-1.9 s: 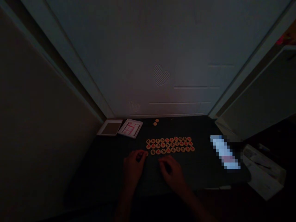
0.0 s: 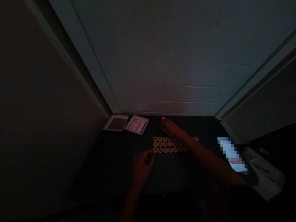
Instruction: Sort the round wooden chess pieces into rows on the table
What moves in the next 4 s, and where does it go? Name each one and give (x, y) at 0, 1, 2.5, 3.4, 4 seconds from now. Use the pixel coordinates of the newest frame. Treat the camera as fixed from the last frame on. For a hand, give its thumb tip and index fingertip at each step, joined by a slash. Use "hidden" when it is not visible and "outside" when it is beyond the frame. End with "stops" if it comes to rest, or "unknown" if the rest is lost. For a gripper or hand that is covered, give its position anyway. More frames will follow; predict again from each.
round wooden chess piece: (161, 123) (160, 144) (170, 131) (167, 134) (168, 134)
right hand: (162, 128)/(159, 126) (160, 145)/(157, 145) (170, 132)/(168, 131) (168, 133)/(166, 133) (163, 123)/(159, 121)

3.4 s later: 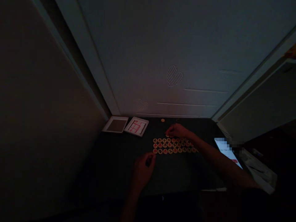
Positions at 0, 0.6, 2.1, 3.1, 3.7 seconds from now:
round wooden chess piece: (163, 120) hidden (173, 165) (171, 163) (172, 168)
left hand: (154, 157)/(155, 157) (154, 157)/(155, 157) (174, 166)/(172, 164) (172, 165)/(173, 159) (173, 166)/(171, 167)
right hand: (168, 134)/(166, 135) (163, 124)/(159, 123) (174, 169)/(170, 164) (175, 169)/(172, 163) (172, 173)/(171, 168)

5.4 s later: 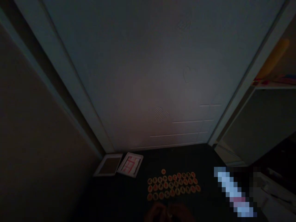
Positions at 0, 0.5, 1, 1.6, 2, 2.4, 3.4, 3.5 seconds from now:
white box with folded paper chessboard: (130, 165) (130, 165) (130, 165) (130, 165) (130, 165) (130, 165) (164, 179) (167, 180)

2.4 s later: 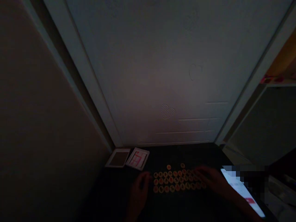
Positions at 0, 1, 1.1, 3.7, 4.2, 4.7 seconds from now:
white box with folded paper chessboard: (138, 159) (170, 174) (172, 174) hidden hidden (210, 198)
box lid with brown inside: (118, 158) (118, 158) (118, 158) (172, 152) (175, 146) (163, 136)
left hand: (148, 176)/(149, 176) (171, 193)/(175, 190) (177, 198)/(180, 194) (172, 161)/(171, 157) (171, 151)/(173, 151) (159, 143)/(158, 142)
right hand: (197, 173)/(193, 173) (184, 177)/(181, 170) (178, 174)/(175, 170) unknown

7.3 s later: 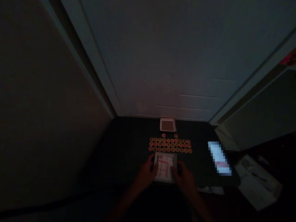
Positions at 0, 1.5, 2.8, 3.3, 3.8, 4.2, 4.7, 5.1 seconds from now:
round wooden chess piece: (180, 141) (180, 141) (180, 138) (182, 134) (187, 130) (193, 124) (190, 127) (181, 132)
left hand: (157, 164)/(157, 155) (152, 178)/(152, 160) (151, 182)/(156, 163) stops
right hand: (172, 167)/(173, 164) (177, 179)/(176, 165) (181, 138)/(181, 138) (183, 133)/(183, 131) (188, 132)/(186, 130) (194, 127)/(192, 126) (190, 129)/(189, 128) (181, 134)/(179, 135)

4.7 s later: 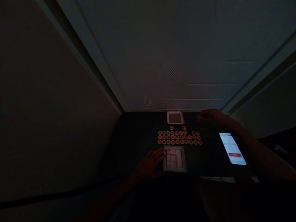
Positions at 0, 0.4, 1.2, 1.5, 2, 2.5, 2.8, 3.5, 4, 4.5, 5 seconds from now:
round wooden chess piece: (199, 118) (190, 124) (166, 136) (164, 134) (163, 131) (164, 130) (166, 131) (171, 132) (180, 128) (176, 133) (172, 140)
right hand: (200, 120)/(198, 119) (190, 126)/(188, 127) (166, 141)/(165, 137) (163, 139)/(161, 135) (164, 130)/(160, 128) (165, 133)/(161, 128) (165, 135)/(164, 132) (172, 132)/(172, 132) (181, 127)/(180, 127) (177, 133)/(173, 132) (173, 142)/(169, 140)

